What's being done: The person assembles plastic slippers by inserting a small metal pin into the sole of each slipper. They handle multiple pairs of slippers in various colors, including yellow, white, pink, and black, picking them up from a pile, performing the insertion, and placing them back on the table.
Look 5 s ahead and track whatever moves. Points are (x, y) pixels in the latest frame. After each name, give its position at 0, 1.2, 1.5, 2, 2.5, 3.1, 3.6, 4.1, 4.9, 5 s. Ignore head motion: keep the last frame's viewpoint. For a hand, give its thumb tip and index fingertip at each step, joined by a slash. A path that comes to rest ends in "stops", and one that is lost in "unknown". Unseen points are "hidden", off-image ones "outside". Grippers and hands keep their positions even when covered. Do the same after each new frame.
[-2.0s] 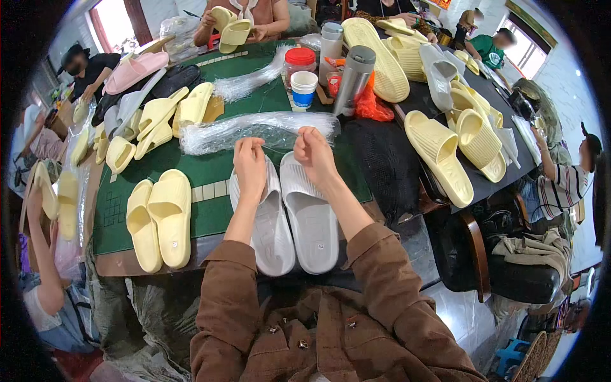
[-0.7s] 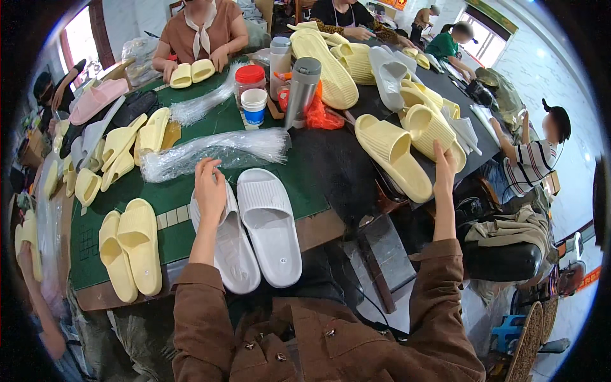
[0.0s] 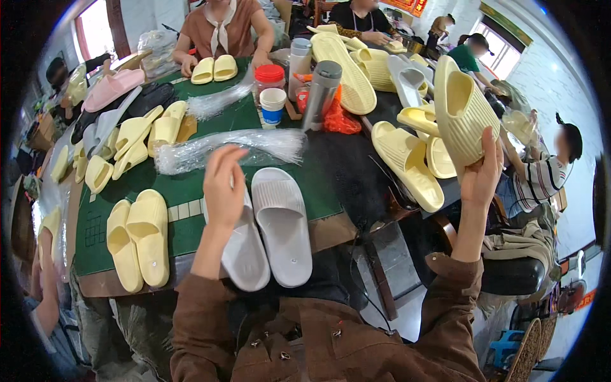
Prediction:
light gray slipper: (243, 241) (122, 228) stops
light gray slipper: (282, 225) (155, 223) stops
pale yellow slipper: (463, 115) (252, 226) (254, 221) (249, 230) (243, 233) (251, 234) stops
pale yellow slipper: hidden (303, 165) (303, 165) (292, 211) (288, 230) (296, 230) stops
left hand: (236, 168)/(242, 152) (146, 242)/(144, 226) (175, 235)/(169, 217) (226, 232)/(222, 199) (234, 220)/(224, 196) (246, 219)/(236, 198) stops
right hand: (490, 131)/(479, 120) (253, 224)/(248, 217) (276, 213)/(273, 198) (281, 221)/(289, 214) (284, 234)/(273, 220) (288, 4)/outside (298, 150)/(293, 148) (294, 157)/(295, 153) (297, 156)/(300, 145) (299, 156)/(305, 144)

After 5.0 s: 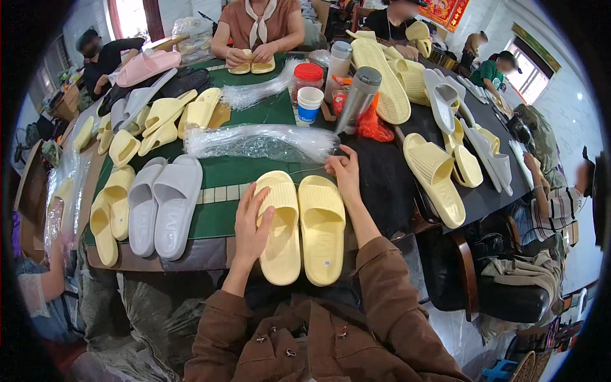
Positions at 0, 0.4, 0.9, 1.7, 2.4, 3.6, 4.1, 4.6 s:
thin clear plastic tie: (313, 169) (324, 164) (350, 240) (296, 243) (301, 299) hidden hidden hidden
left hand: (271, 209)/(266, 191) (270, 210)/(265, 190) (210, 212)/(230, 201) (286, 254)/(289, 239) (277, 249)/(277, 234) (300, 221)/(287, 208) stops
right hand: (329, 157)/(337, 147) (332, 163)/(330, 162) (361, 218)/(355, 220) (303, 232)/(296, 235) (322, 231)/(319, 224) (303, 215)/(305, 219) (303, 216)/(302, 222) (304, 220)/(308, 220)

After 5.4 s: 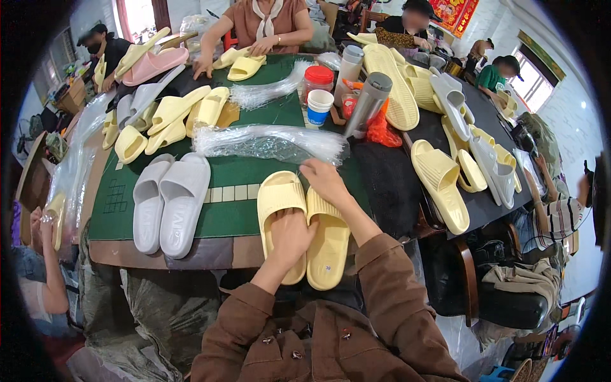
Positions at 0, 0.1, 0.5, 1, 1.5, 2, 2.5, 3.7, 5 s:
thin clear plastic tie: hidden hidden (293, 178) (297, 172) (297, 170) (300, 168) (299, 169) (298, 168) hidden
left hand: (314, 220)/(298, 213) (314, 221)/(298, 214) (316, 225)/(298, 221) (297, 174)/(291, 165) (297, 172)/(295, 171) (294, 168)/(295, 170) (295, 172)/(297, 170) (296, 171)/(296, 169) (295, 175)/(294, 165)
right hand: (302, 168)/(305, 163) (296, 169)/(297, 167) (295, 174)/(296, 173) (303, 162)/(300, 161) (301, 165)/(299, 164) (305, 162)/(301, 161) (307, 161)/(299, 162) (301, 166)/(301, 163) (459, 174)/(453, 171)

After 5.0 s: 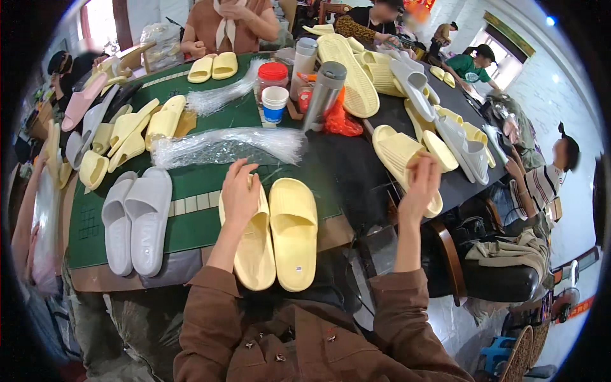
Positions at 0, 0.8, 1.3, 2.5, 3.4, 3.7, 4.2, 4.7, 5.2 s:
pale yellow slipper: (250, 235) (250, 235) (250, 235) (250, 235) (199, 220) (131, 233) (108, 238) stops
pale yellow slipper: (293, 233) (293, 233) (293, 233) (293, 233) (245, 225) (168, 229) (136, 232) stops
pale yellow slipper: (405, 166) (405, 166) (405, 166) (400, 171) (401, 169) (402, 168) (293, 211) (246, 228) (247, 223)
pale yellow slipper: (436, 146) (434, 136) (419, 128) (413, 144) (413, 139) (413, 136) (308, 163) (275, 201) (266, 212)
left hand: (256, 176)/(254, 166) (256, 176)/(255, 168) (255, 175)/(255, 168) (251, 172)/(255, 164) (235, 227)/(230, 209) (155, 235)/(150, 216) (159, 226)/(146, 206) (241, 232)/(230, 205) (266, 208)/(263, 195)
right hand: (426, 157)/(420, 154) (441, 158)/(439, 159) (432, 142)/(434, 133) (420, 151)/(419, 148) (416, 158)/(416, 140) (419, 160)/(418, 144) (315, 187)/(308, 169) (294, 205)/(289, 184) (424, 127)/(402, 111)

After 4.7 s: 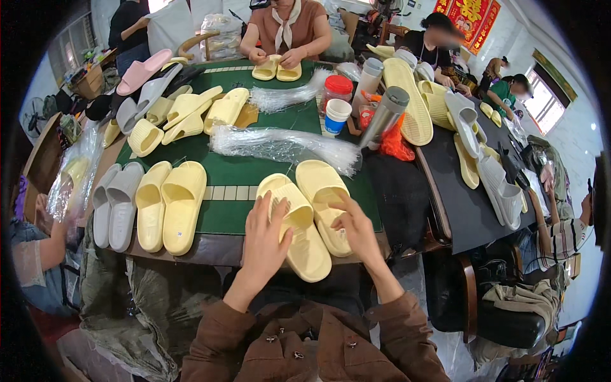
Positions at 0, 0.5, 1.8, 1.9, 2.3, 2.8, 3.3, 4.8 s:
thin clear plastic tie: hidden hidden (346, 177) (347, 177) (346, 177) (321, 190) (381, 248) (335, 231)
left hand: (287, 229)/(283, 201) (314, 212)/(314, 199) (307, 218)/(310, 206) (307, 218)/(310, 206) (307, 219)/(311, 207) (306, 214)/(302, 186) (256, 206)/(263, 196) (302, 265)/(312, 250)
right hand: (341, 214)/(340, 194) (476, 164)/(460, 148) (352, 169)/(350, 172) (352, 169)/(350, 172) (354, 169)/(352, 170) (336, 190)/(336, 187) (398, 219)/(390, 226) (348, 206)/(343, 209)

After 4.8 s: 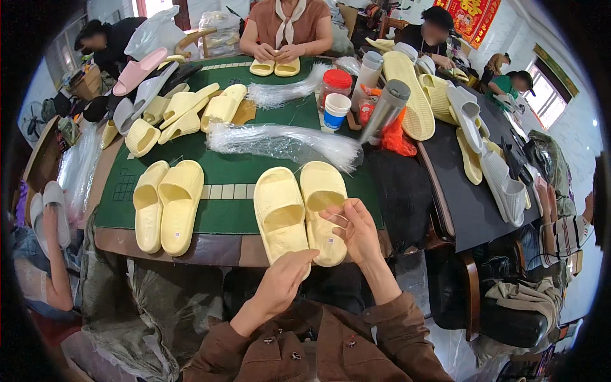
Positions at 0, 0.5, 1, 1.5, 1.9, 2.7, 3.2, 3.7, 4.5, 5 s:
pale yellow slipper: (282, 220) (282, 220) (282, 220) (283, 221) (284, 227) (283, 229) stops
thin clear plastic tie: (336, 229) (330, 281) (322, 268) hidden hidden hidden (290, 170) (268, 182) (296, 164) (301, 170)
left hand: (302, 265)/(312, 250) (289, 248)/(294, 226) (302, 249)/(306, 239) (317, 228)/(293, 204) (323, 230)/(297, 223) (319, 223)/(297, 218) (321, 225)/(299, 218) (323, 224)/(300, 226) (294, 172)/(293, 162) (295, 172)/(295, 173)
right hand: (349, 204)/(344, 206) (337, 220)/(333, 204) (328, 210)/(325, 197) (314, 200)/(313, 191) (312, 204)/(311, 199) (324, 190)/(319, 187) (294, 168)/(294, 167) (271, 178)/(274, 176) (303, 162)/(301, 160) (306, 163)/(308, 159)

